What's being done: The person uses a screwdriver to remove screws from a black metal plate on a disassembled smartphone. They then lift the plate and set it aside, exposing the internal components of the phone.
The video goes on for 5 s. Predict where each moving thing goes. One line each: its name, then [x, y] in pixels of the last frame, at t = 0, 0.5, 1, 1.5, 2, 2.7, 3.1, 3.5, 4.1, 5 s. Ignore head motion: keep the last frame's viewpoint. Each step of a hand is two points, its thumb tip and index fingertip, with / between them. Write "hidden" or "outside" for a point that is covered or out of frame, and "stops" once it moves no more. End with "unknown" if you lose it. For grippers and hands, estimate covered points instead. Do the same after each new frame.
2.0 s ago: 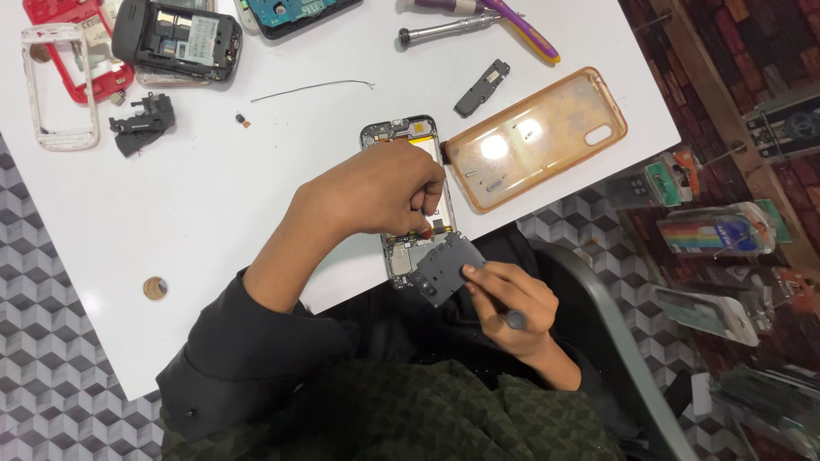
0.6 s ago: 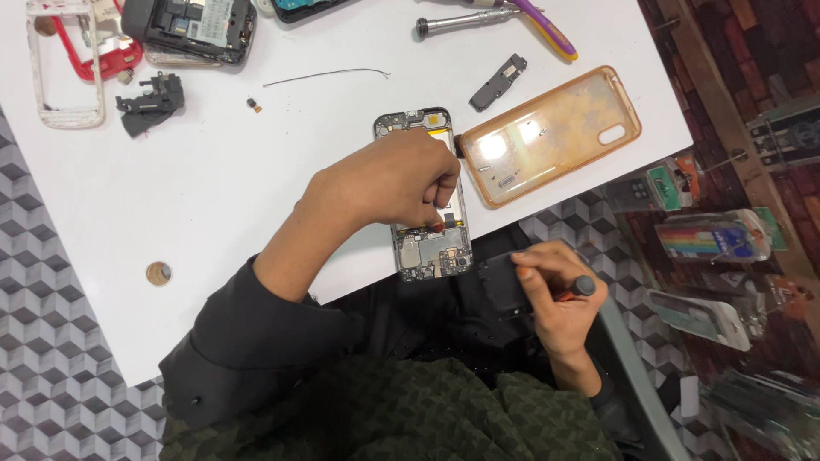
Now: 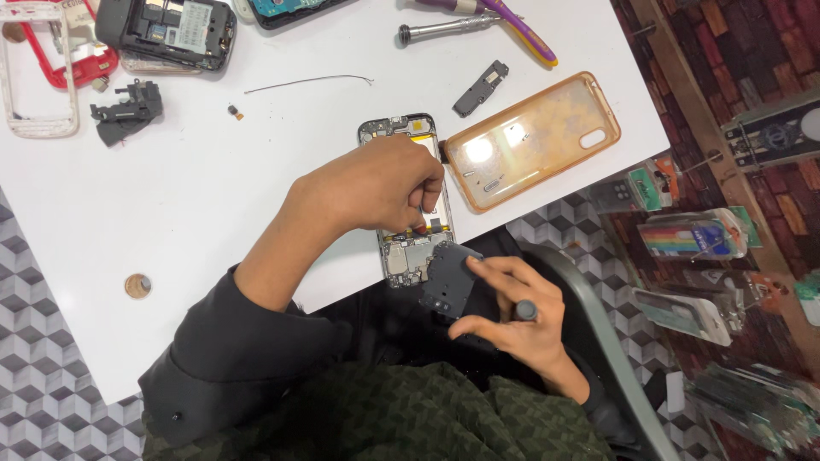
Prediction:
black metal cover plate: [450, 282] [492, 292] hidden hidden hidden [425, 306] [423, 314] [454, 343] [429, 329] [416, 343]
black and orange screwdriver: [521, 311] [549, 355] [561, 309] hidden hidden [445, 366] [456, 371] [527, 386] [454, 409] [442, 439]
disassembled smartphone with white battery: [407, 200] [448, 201] [431, 209] [404, 228] [401, 233] [398, 241] [397, 245] [396, 249] [394, 251] [399, 270]
left hand: [412, 219]/[414, 209] [456, 227]/[453, 210] [437, 234]/[438, 217] [408, 252]/[411, 237] [406, 251]/[408, 239] [403, 269]/[411, 244] [404, 273]/[410, 250] [406, 275]/[409, 253] [404, 279]/[405, 257] [406, 303]/[408, 274]
right hand: [454, 330]/[475, 259] [477, 326]/[510, 294] [519, 269]/[518, 265] [472, 295]/[458, 256] [478, 324]/[472, 313] [438, 335]/[424, 309] [428, 338]/[415, 313] [496, 342]/[477, 329] [449, 357]/[440, 352] [422, 365]/[423, 369]

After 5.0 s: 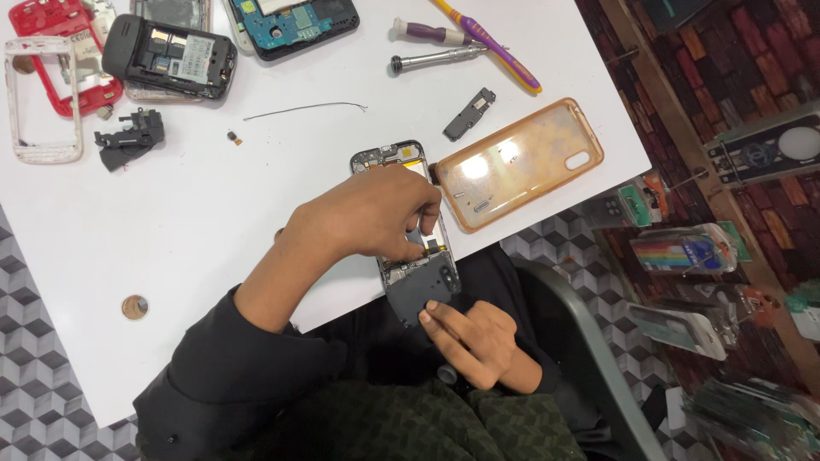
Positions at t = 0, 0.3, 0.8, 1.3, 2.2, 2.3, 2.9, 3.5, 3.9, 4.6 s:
black and orange screwdriver: [447, 373] [443, 364] [432, 347] [473, 336] [507, 328] [502, 328] [512, 326] [497, 354] [502, 340] [516, 323]
left hand: [412, 255]/[413, 229] [411, 254]/[408, 239] [414, 257]/[422, 252] [415, 257]/[422, 252] [430, 259]/[419, 251] [431, 266]/[419, 254] [422, 278]/[420, 266] [428, 270]/[422, 260] [434, 268]/[424, 254] [434, 268]/[426, 251]
right hand: [428, 310]/[429, 311] [429, 313]/[425, 302] [406, 319]/[413, 292] [417, 323]/[472, 299] [446, 315]/[467, 288] [441, 316]/[465, 285] [457, 306]/[467, 287] [458, 304]/[466, 301] [465, 297]/[469, 293] [467, 307]/[477, 303]

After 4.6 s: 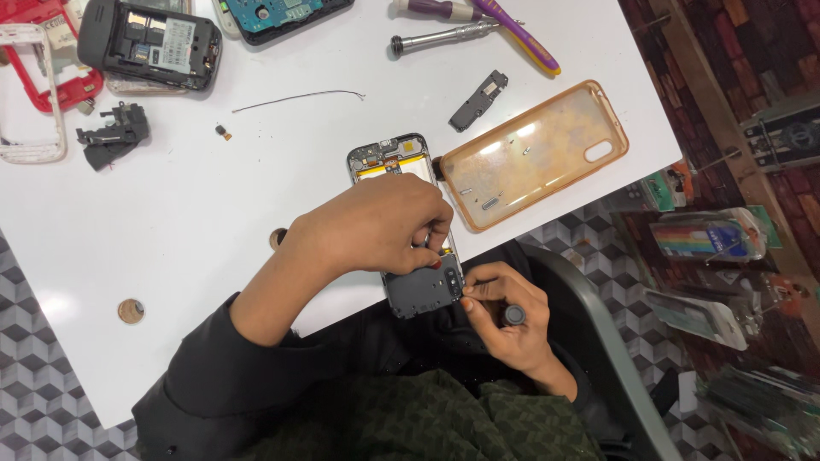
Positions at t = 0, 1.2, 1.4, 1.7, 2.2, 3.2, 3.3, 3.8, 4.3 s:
black and orange screwdriver: [511, 315] [492, 321] [491, 325] [558, 360] [586, 233] [578, 279] [566, 289] [524, 330] [517, 329]
left hand: [428, 264]/[421, 247] [416, 289]/[422, 255] [418, 287]/[423, 255] [414, 289]/[428, 268] [415, 288]/[430, 282] [416, 294]/[423, 276] stops
right hand: [463, 299]/[473, 296] [442, 308]/[444, 297] [445, 310]/[446, 296] [610, 323]/[541, 294] [564, 233]/[590, 218] [553, 276]/[589, 267] [540, 287]/[575, 276] [498, 332]/[525, 316] [489, 331]/[513, 317]

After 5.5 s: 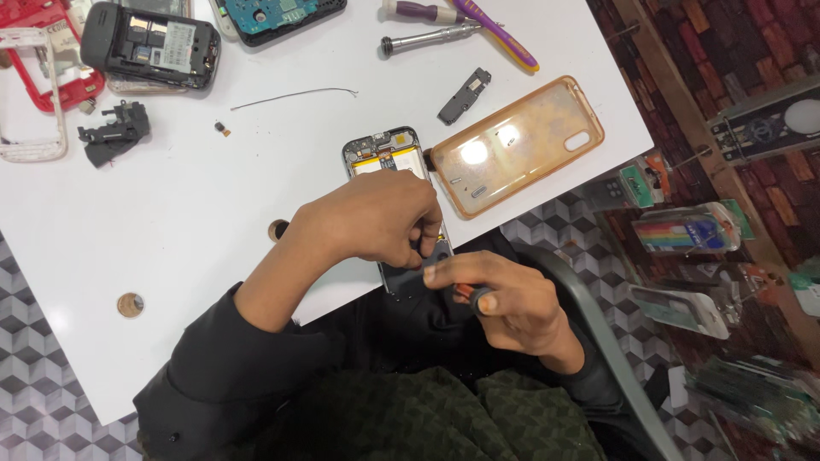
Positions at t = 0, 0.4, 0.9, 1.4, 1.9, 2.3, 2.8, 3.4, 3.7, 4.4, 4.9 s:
black and orange screwdriver: [468, 293] [458, 293] [435, 299] [423, 323] [406, 303] [514, 244] [526, 213] [531, 216] [539, 247] [466, 312] [452, 313]
left hand: [407, 263]/[413, 251] [408, 262]/[414, 250] [408, 265]/[412, 251] [389, 287]/[417, 249] [392, 278]/[410, 249] stops
right hand: [453, 303]/[481, 290] [441, 297]/[454, 295] [414, 297]/[430, 279] [425, 329]/[420, 321] [412, 321]/[403, 316] [468, 254]/[499, 258] [493, 207]/[564, 214] [500, 209]/[565, 226] [502, 237]/[586, 255] [437, 305]/[456, 315] [435, 321]/[480, 315]

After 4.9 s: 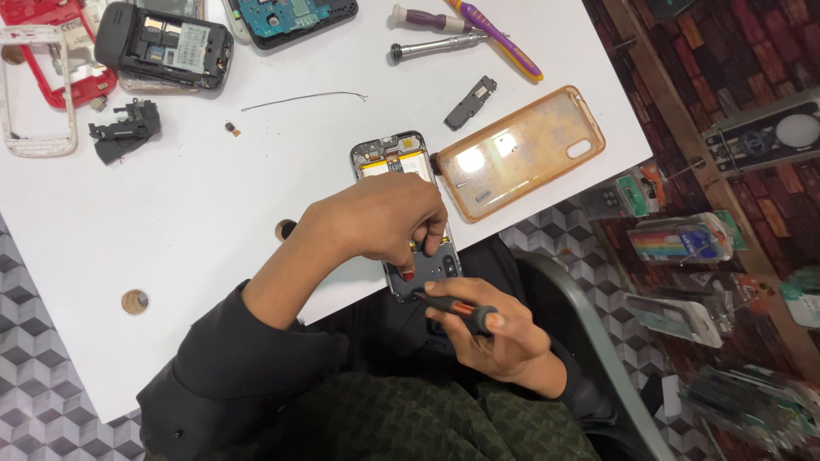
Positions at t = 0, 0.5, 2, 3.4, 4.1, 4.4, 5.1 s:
black and orange screwdriver: [455, 307] [439, 318] [565, 157] [505, 251] [451, 277] [444, 277] [442, 274]
left hand: [402, 277]/[420, 251] [402, 272]/[420, 253] [400, 263]/[418, 250] [384, 249]/[403, 250] [382, 251]/[404, 251] [387, 250]/[405, 249] [392, 255]/[404, 250]
right hand: [438, 316]/[483, 308] [416, 321]/[442, 312] [532, 160]/[610, 164] [467, 253]/[561, 247] [422, 282]/[492, 283] [419, 277]/[484, 277] [431, 278]/[478, 270]

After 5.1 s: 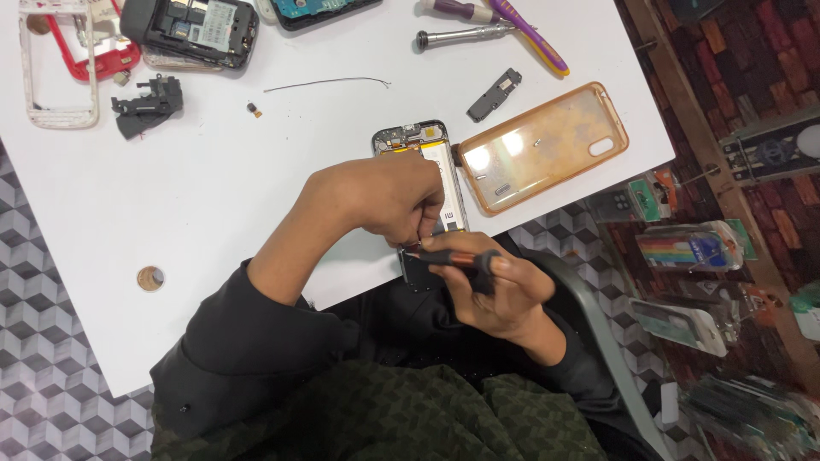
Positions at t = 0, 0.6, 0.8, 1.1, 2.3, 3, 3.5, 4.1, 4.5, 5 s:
black and orange screwdriver: [454, 259] [462, 265] [464, 270] [460, 264] [430, 282] [415, 301] [435, 292] [557, 192] [539, 180] [569, 194]
disassembled smartphone with white battery: [423, 205] [424, 204] [424, 205] [423, 207] [421, 206] [418, 211] [417, 211] [418, 211] [417, 199] [420, 186]
left hand: [402, 240]/[414, 235] [403, 235]/[413, 234] [404, 237]/[414, 234] [406, 238]/[414, 234] [398, 244]/[410, 237] [397, 249]/[406, 237] [395, 249]/[402, 238] [438, 265]/[408, 230] [435, 250]/[403, 221] [447, 238]/[409, 213]
right hand: [442, 264]/[492, 255] [450, 267]/[504, 265] [449, 271]/[510, 272] [449, 263]/[504, 265] [423, 275]/[437, 292] [409, 301]/[423, 310] [409, 283]/[437, 279] [518, 195]/[608, 193] [506, 189]/[590, 179] [527, 195]/[623, 190]

